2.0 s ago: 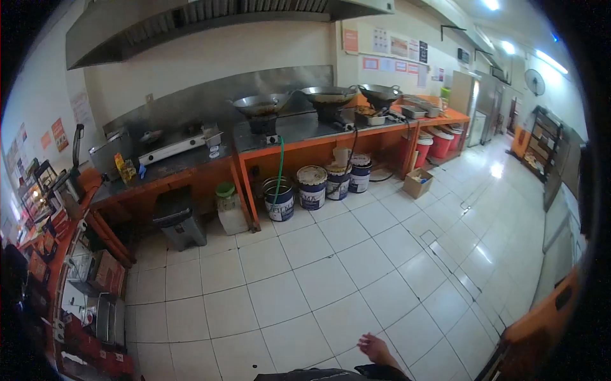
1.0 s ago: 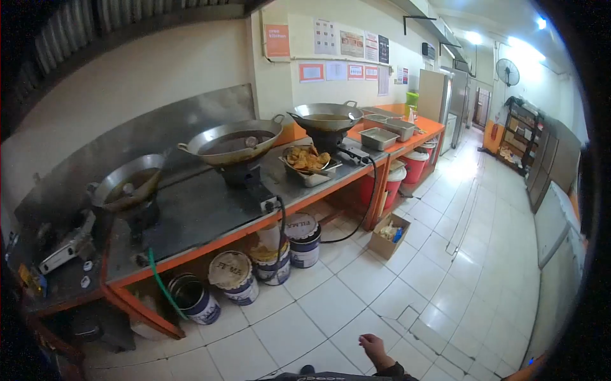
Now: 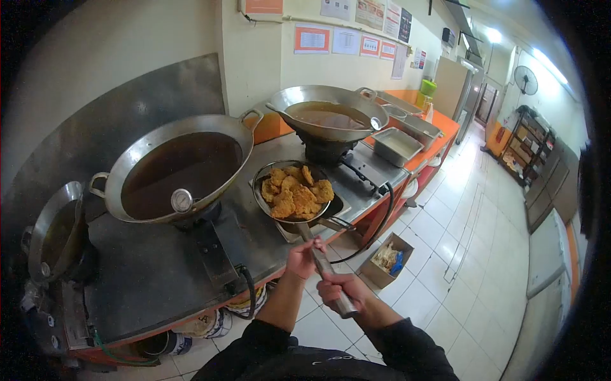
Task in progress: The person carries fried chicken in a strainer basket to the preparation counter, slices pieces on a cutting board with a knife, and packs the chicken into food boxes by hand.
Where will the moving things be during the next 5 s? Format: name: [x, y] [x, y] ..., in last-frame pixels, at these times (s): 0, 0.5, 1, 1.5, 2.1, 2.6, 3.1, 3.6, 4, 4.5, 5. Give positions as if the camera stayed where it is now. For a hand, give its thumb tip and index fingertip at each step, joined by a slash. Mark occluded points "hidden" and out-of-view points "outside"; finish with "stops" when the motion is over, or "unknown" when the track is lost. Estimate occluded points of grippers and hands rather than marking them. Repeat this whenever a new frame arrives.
long-handled wire strainer basket: [294, 194] [300, 182] [278, 248] outside hidden hidden hidden hidden hidden hidden hidden
left hand: [306, 238]/[316, 236] [331, 234]/[334, 228] [369, 346]/[368, 327] unknown
right hand: [327, 271]/[326, 274] [353, 273]/[348, 266] outside/[393, 368] unknown

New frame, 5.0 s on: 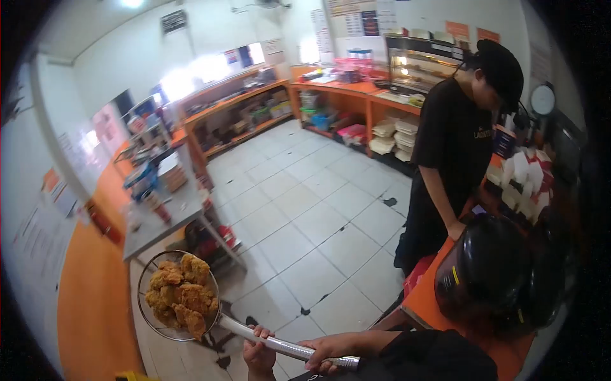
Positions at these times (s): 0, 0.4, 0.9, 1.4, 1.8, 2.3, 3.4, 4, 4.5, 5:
long-handled wire strainer basket: [180, 296] [227, 187] [268, 131] [320, 101] [336, 90] [366, 76] [380, 80] stops
left hand: [261, 344]/[251, 326] [269, 217]/[272, 214] [291, 145]/[292, 143] [332, 110]/[333, 109] [345, 95]/[347, 95] [368, 81]/[369, 81] [365, 76]/[368, 78] [386, 83]/[387, 85] [386, 77]/[387, 79] [392, 86]/[393, 85]
right hand: [307, 367]/[291, 357] [301, 226]/[288, 224] [303, 146]/[299, 152] [337, 108]/[335, 113] [349, 93]/[348, 97] [366, 80]/[368, 82] [378, 73]/[378, 75] [402, 85]/[402, 85] [416, 73]/[417, 73] [405, 84]/[407, 85]

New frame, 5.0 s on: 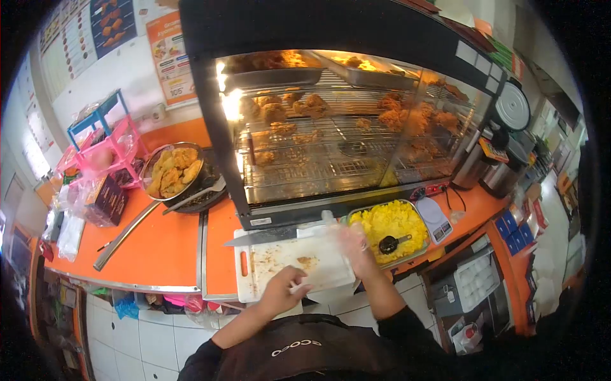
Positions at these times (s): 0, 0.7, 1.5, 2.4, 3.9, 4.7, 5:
white-handled kitchen knife: [281, 234] [281, 234] [281, 234] [270, 240] [263, 260] [260, 269] [257, 275]
golden fried chicken cutlet: hidden [171, 173] [159, 178] [259, 275] stops
left hand: [309, 287]/[303, 277] [243, 288]/[239, 284] [169, 290]/[165, 289] [216, 261]/[208, 252] [235, 230]/[220, 219] [231, 241]/[217, 230] [227, 244]/[212, 231]
right hand: [350, 244]/[340, 226] [210, 224]/[201, 225] [173, 175]/[178, 172] [296, 243]/[293, 236] [275, 266]/[289, 270] [275, 277]/[288, 283] [273, 284]/[285, 289]

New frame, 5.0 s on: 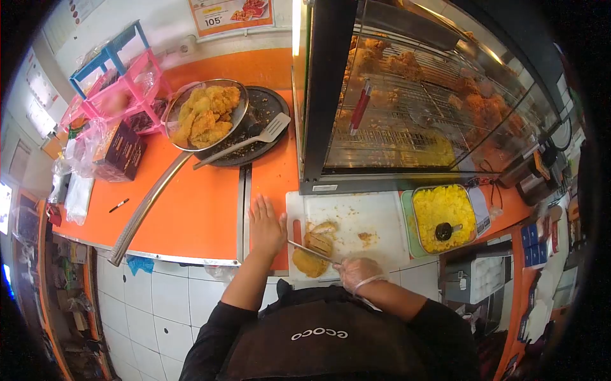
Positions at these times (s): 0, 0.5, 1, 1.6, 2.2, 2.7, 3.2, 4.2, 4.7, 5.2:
white-handled kitchen knife: [319, 255] [314, 260] [317, 262] [317, 232] [358, 213] stops
orange and blue food box: hidden hidden hidden hidden [553, 250] [553, 250] [561, 243] [504, 269] [380, 380] [282, 359]
left hand: [281, 213]/[262, 195] [272, 219]/[253, 203] [271, 220]/[250, 202] [257, 220]/[235, 203] [356, 268]/[345, 247] [415, 245]/[426, 230] [503, 238]/[511, 223] [483, 287]/[483, 261] outside/[351, 371] [285, 374]/[270, 346]
right hand: [336, 267]/[346, 271] [332, 273]/[342, 273] [332, 272]/[343, 274] [342, 248]/[355, 248] [438, 247]/[451, 232] [518, 245]/[523, 259] [548, 240]/[555, 258] [493, 295]/[503, 256] [411, 342]/[395, 338] [329, 284]/[328, 235]

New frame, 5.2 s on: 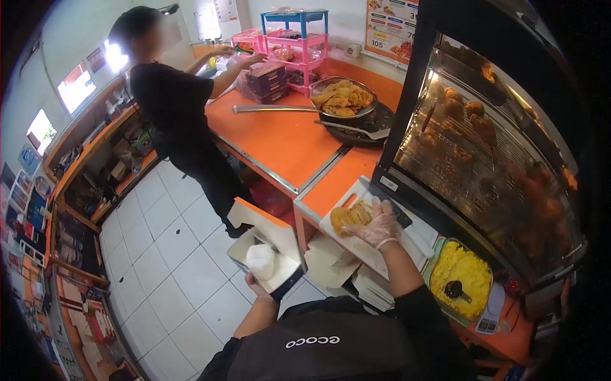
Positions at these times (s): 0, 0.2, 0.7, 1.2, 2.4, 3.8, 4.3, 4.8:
white-handled kitchen knife: [400, 217] [400, 217] [400, 217] [400, 217] hidden [369, 221] [366, 226] [366, 227]
golden fried chicken cutlet: [349, 218] [344, 216] [356, 180] [277, 185] [249, 115] hidden hidden hidden
darker fried chicken cutlet: hidden hidden hidden [325, 81] [331, 93] [362, 211] stops
orange and blue food box: [266, 251] [270, 221] [289, 184] [274, 161] [243, 108] [243, 108] [243, 108] hidden
left hand: [251, 275]/[265, 248] [254, 249]/[262, 224] [273, 216]/[281, 196] [255, 183]/[269, 169] [226, 192]/[223, 190] [360, 169]/[357, 154] [362, 180]/[358, 167] [363, 179]/[359, 164]
right hand: [347, 233]/[371, 204] [337, 227]/[357, 191] [343, 182]/[358, 156] [301, 172]/[300, 158] [340, 87]/[343, 93] [380, 236]/[382, 246] [377, 243]/[375, 248] [375, 240]/[378, 249]

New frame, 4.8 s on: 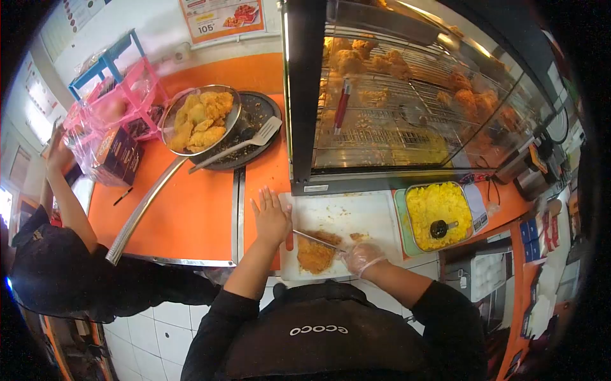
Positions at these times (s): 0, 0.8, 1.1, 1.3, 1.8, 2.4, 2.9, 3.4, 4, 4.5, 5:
white-handled kitchen knife: [323, 242] [320, 244] [320, 239] [322, 235] [320, 247] [318, 250] [314, 249] [309, 258] [335, 212] [342, 205] [342, 205]
left hand: [286, 205]/[269, 189] [290, 210]/[272, 194] [287, 207]/[269, 191] [285, 206]/[267, 191] [292, 211]/[274, 192] [283, 213]/[264, 195] [280, 213]/[263, 199] [274, 223]/[257, 208] [277, 240]/[260, 228] [322, 273]/[309, 268] [402, 234]/[396, 226]
right hand: [344, 254]/[350, 255] [340, 255]/[353, 258] [339, 248]/[351, 249] [338, 245]/[352, 247] [337, 258]/[349, 265] [329, 262]/[346, 266] [325, 260]/[338, 263] [325, 268]/[334, 268] [353, 231]/[369, 230] [378, 229]/[386, 208] [491, 251]/[495, 249]

